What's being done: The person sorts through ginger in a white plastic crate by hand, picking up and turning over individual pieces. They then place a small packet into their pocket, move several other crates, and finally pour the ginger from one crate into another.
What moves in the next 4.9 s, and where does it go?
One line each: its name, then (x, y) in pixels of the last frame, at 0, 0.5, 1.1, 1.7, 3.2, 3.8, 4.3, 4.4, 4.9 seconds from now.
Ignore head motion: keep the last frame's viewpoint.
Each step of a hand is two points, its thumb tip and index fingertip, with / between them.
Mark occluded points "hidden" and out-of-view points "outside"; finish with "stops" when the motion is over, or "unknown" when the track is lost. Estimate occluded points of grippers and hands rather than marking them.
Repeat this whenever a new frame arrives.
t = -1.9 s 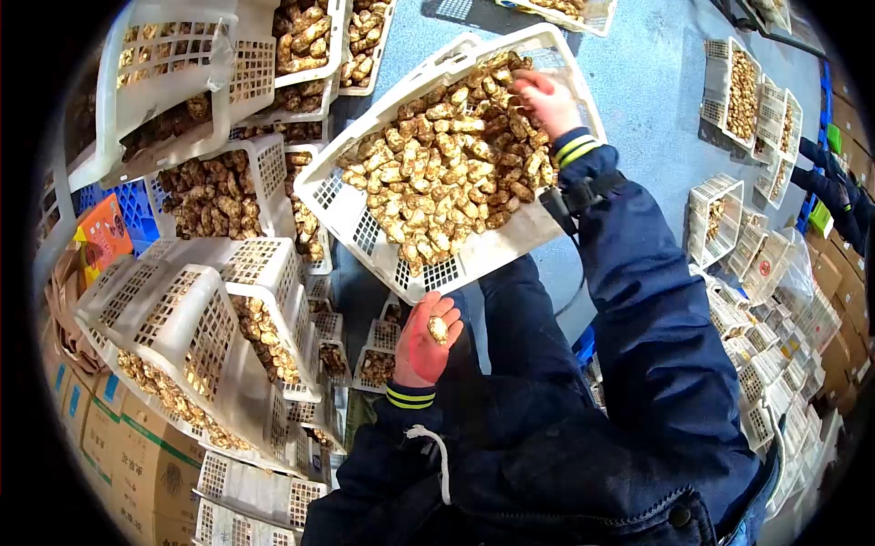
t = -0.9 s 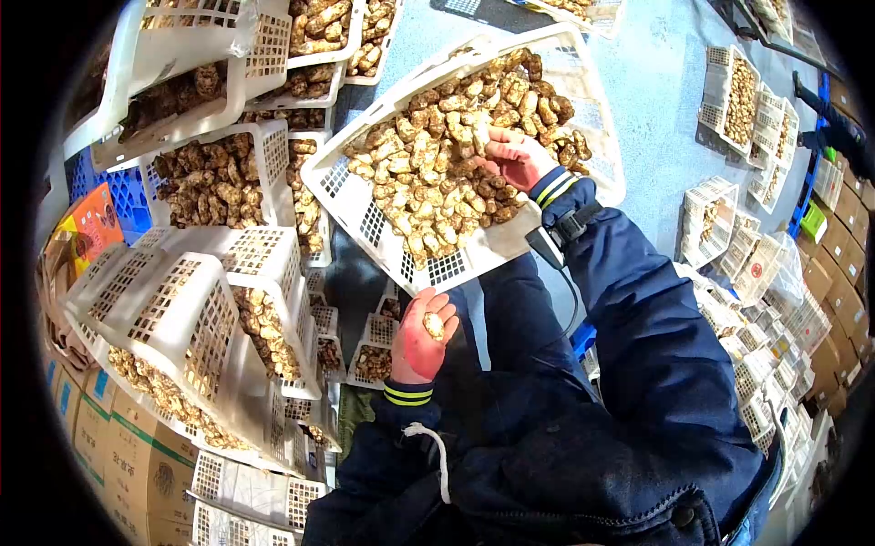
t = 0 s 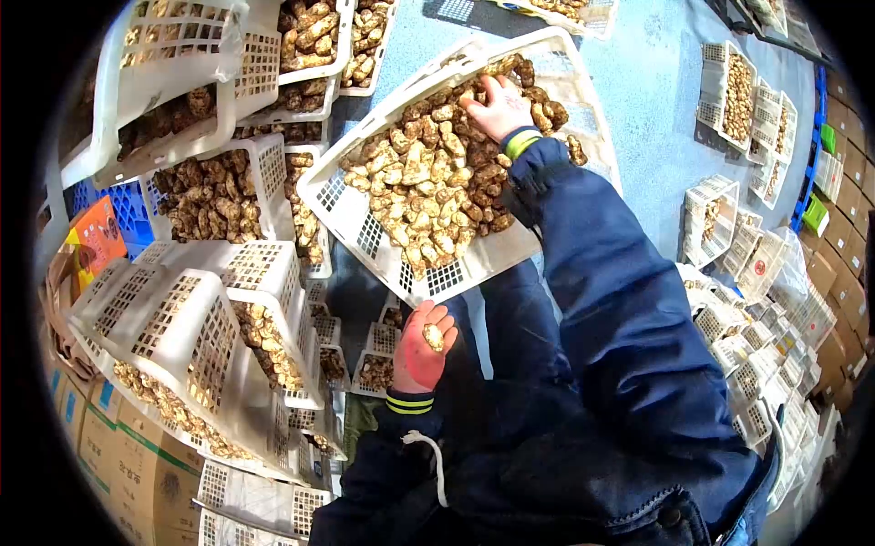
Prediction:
small pale ginger piece: (433, 336) (438, 332) (426, 334) (423, 337) (460, 306) (533, 237) (518, 266) (504, 290) (443, 392)
left hand: (427, 320)/(440, 304) (439, 314)/(445, 305) (417, 309)/(422, 307) (423, 321)/(431, 301) (478, 316)/(468, 288) (450, 311)/(471, 288) (466, 316)/(483, 291) (465, 324)/(480, 290) (413, 416)/(437, 378)
right hand: (465, 104)/(481, 78) (485, 122)/(482, 111) (447, 106)/(463, 93) (428, 124)/(431, 119) (460, 306)/(443, 277) (557, 223)/(517, 201) (528, 266)/(502, 245) (505, 292)/(481, 270) (450, 422)/(414, 374)

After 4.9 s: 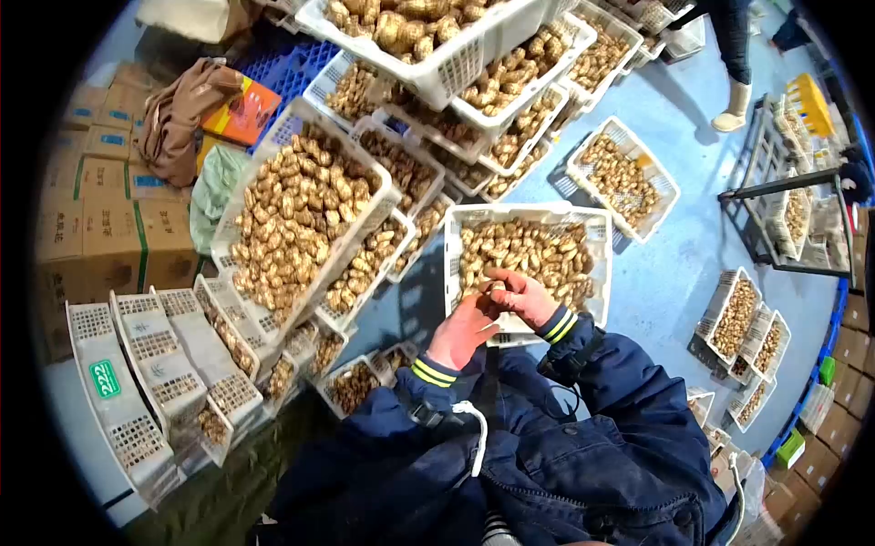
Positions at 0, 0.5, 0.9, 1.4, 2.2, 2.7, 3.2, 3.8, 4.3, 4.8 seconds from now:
small pale ginger piece: (494, 287) (523, 251) (347, 291) (243, 316) (233, 290) (556, 294) (706, 358) hidden hidden hidden
left hand: (468, 296)/(488, 291) (412, 265)/(437, 263) (421, 257)/(449, 256) (234, 303)/(232, 294) (227, 275)/(231, 261) (525, 274)/(546, 264) (609, 305)/(621, 312) (606, 309)/(614, 315) (529, 289)/(545, 284) (259, 253)/(268, 245)
right hand: (497, 287)/(486, 273) (529, 256)/(519, 228) (451, 284)/(447, 251) (375, 163)/(378, 144) (417, 232)/(419, 219) (556, 299)/(556, 270) (713, 361)/(708, 342) (712, 366)/(711, 365) (673, 313)/(669, 304) (472, 192)/(471, 187)

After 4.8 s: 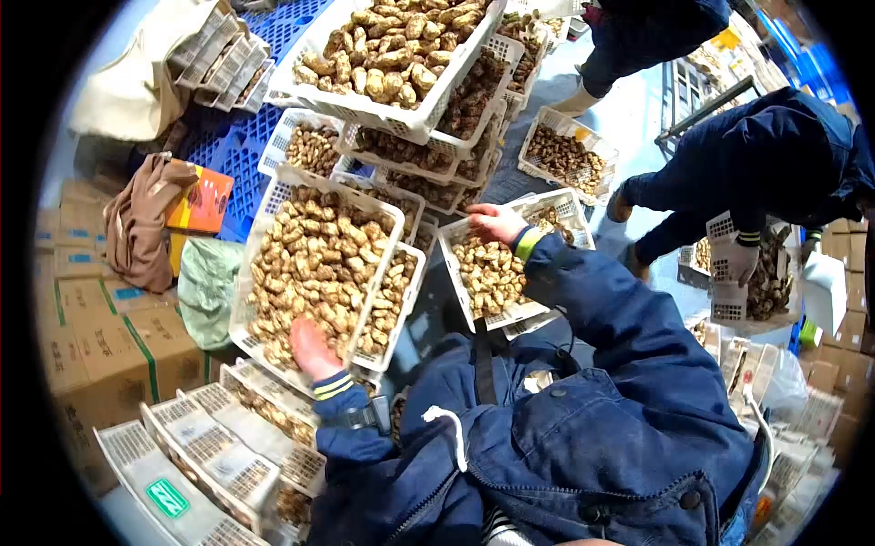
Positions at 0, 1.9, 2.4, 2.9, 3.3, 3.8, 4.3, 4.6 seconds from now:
white plastic crate of ginger: (317, 270) (322, 292) (342, 306) (343, 311) (345, 312) (347, 318) (343, 320) (357, 330)
left hand: (297, 323)/(299, 315) (226, 302)/(230, 298) (255, 311)/(256, 311) (251, 304)/(252, 303) (253, 302)/(253, 299) (255, 347)/(255, 336) (254, 356)/(252, 345) (271, 354)/(270, 351)
right hand: (471, 211)/(465, 208) (448, 257)/(445, 266) (446, 263)/(453, 277) (453, 271)/(453, 285) (452, 297)/(455, 291) (448, 271)/(460, 289) (448, 265)/(450, 283) (443, 275)/(448, 288)

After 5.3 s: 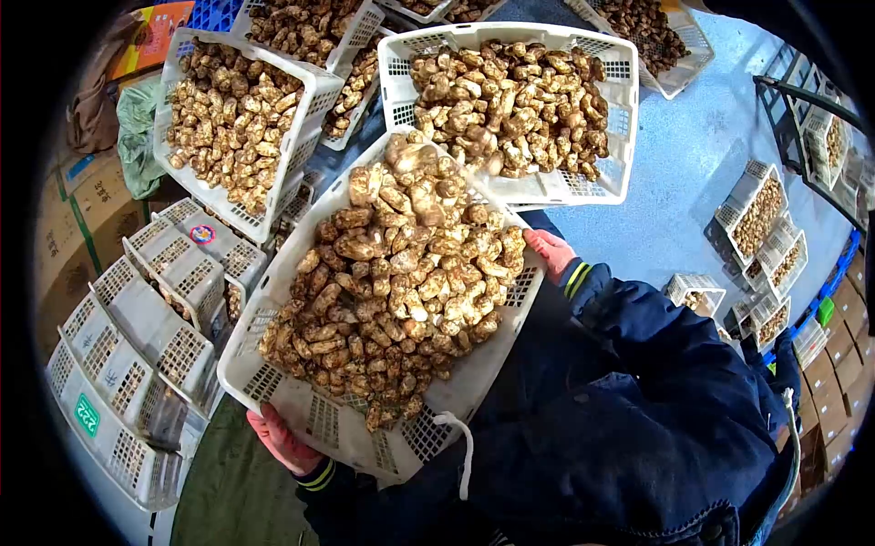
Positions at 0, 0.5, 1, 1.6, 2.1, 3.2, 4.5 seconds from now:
white plastic crate of ginger: (386, 303) (384, 296) (382, 284) (394, 278) (389, 277) (389, 279) (395, 281)
left hand: (264, 405)/(261, 387) (271, 405)/(264, 386) (276, 401)/(269, 386) (270, 387)/(272, 366) stops
right hand: (528, 228)/(519, 233) (526, 230)/(518, 234) (528, 216)/(525, 225) (535, 215)/(524, 212) (470, 61)/(470, 47) (525, 87)/(504, 94) (503, 94)/(504, 64)

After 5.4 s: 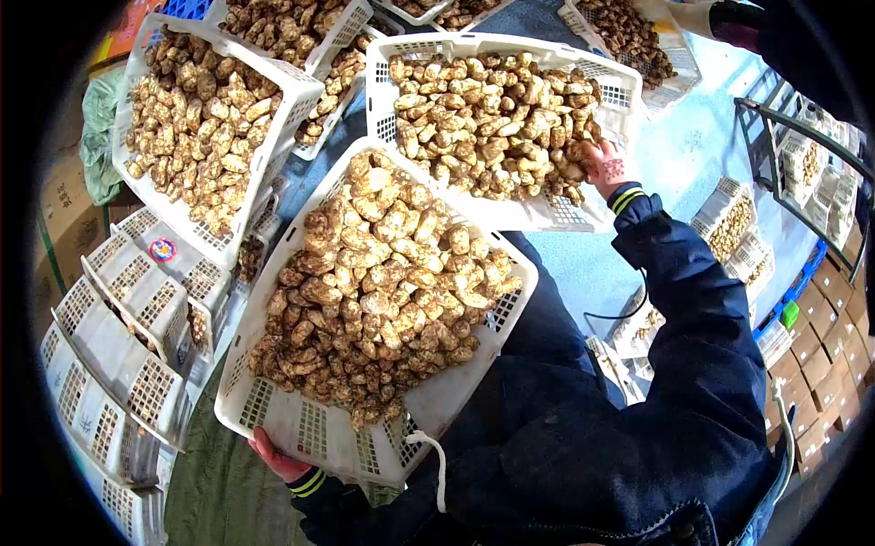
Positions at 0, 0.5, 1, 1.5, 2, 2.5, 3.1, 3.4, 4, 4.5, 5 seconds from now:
white plastic crate of ginger: (376, 307) (371, 307) (376, 305) (374, 309) (370, 312) (373, 309) (374, 310) (374, 313) (349, 378) (303, 442) (350, 354)
long ginger piece: hidden hidden (479, 119) (518, 126) hidden hidden hidden hidden hidden hidden hidden
knobby tan ginger piece: hidden hidden hidden hidden (554, 107) (559, 107) (556, 112) (552, 122) (330, 118) hidden hidden
left hand: (256, 429)/(252, 407) (259, 428)/(252, 406) (257, 426)/(253, 402) (258, 427)/(255, 402) (256, 427)/(251, 402) (256, 426)/(251, 405) (257, 429)/(254, 406) (259, 433)/(254, 408) (262, 419)/(263, 421) (258, 428)/(263, 430) (256, 423)/(259, 413)
right hand: (592, 165)/(586, 138) (428, 115)/(425, 113) (493, 115)/(477, 100) (529, 123)/(512, 112) (544, 114)/(547, 111) (580, 92)/(571, 95) (564, 111)/(563, 99) (573, 108)/(568, 102) (368, 108)/(359, 104) (116, 364)/(116, 360) (543, 162)/(533, 141)

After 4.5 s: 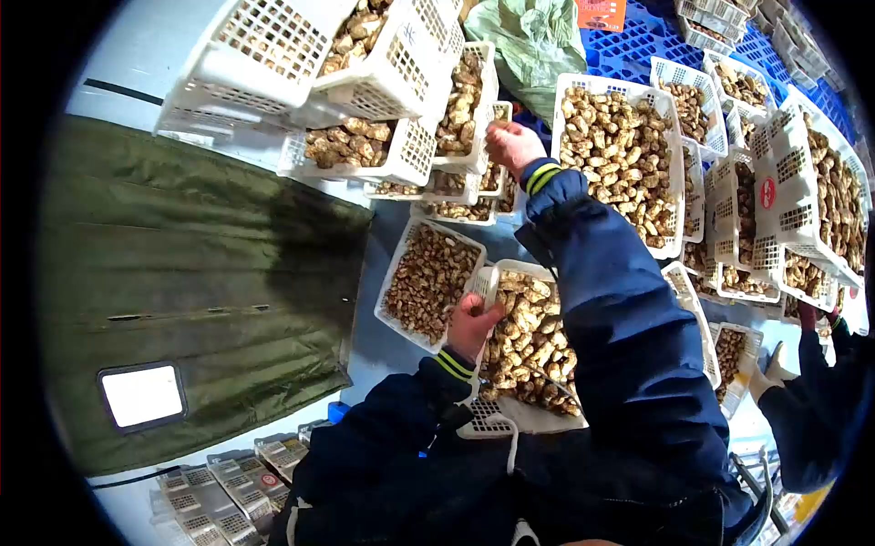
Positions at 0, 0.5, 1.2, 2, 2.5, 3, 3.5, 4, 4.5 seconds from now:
white plastic crate of ginger: (530, 348) (564, 345) (557, 346) (552, 345) (545, 345) (543, 344) (550, 344) stops
slender ginger piece: hidden hidden hidden (671, 340) (687, 356) (677, 356) (683, 358) hidden hidden
small tan ginger piece: hidden hidden hidden hidden hidden hidden hidden (673, 385) (687, 370)
left hand: (502, 304)/(492, 308) (474, 296)/(481, 295) (494, 303)/(495, 292) (482, 302)/(480, 289) (470, 299)/(470, 286) (463, 297)/(466, 288) (477, 300)/(479, 291) stops
right hand: (489, 125)/(483, 122) (689, 363)/(688, 354) (654, 379)/(657, 368) (678, 343)/(676, 335) (696, 365)/(683, 353) (684, 357)/(680, 347) (684, 363)/(674, 354) (672, 384)/(670, 385) (688, 373)/(681, 365)

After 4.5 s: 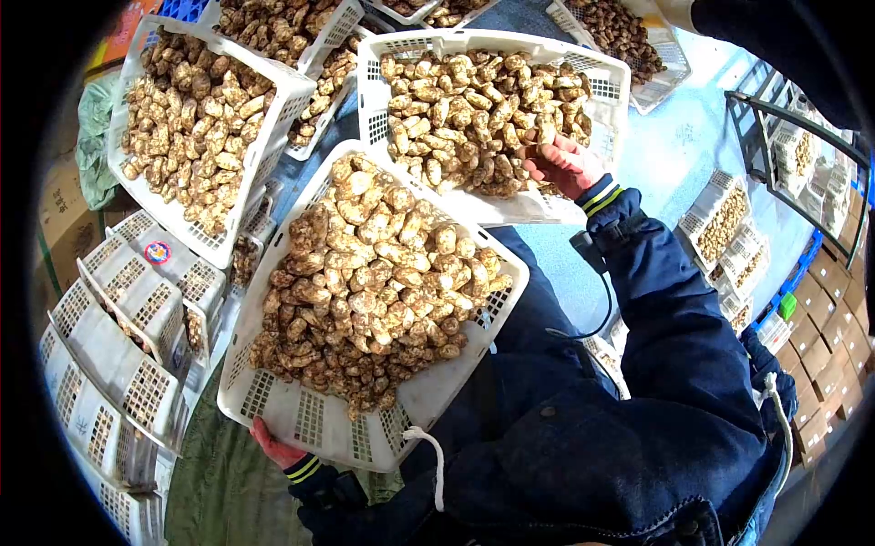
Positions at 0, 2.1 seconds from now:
white plastic crate of ginger: (372, 303) (340, 337)
right hand: (549, 142)/(531, 138) (212, 245)/(217, 212)

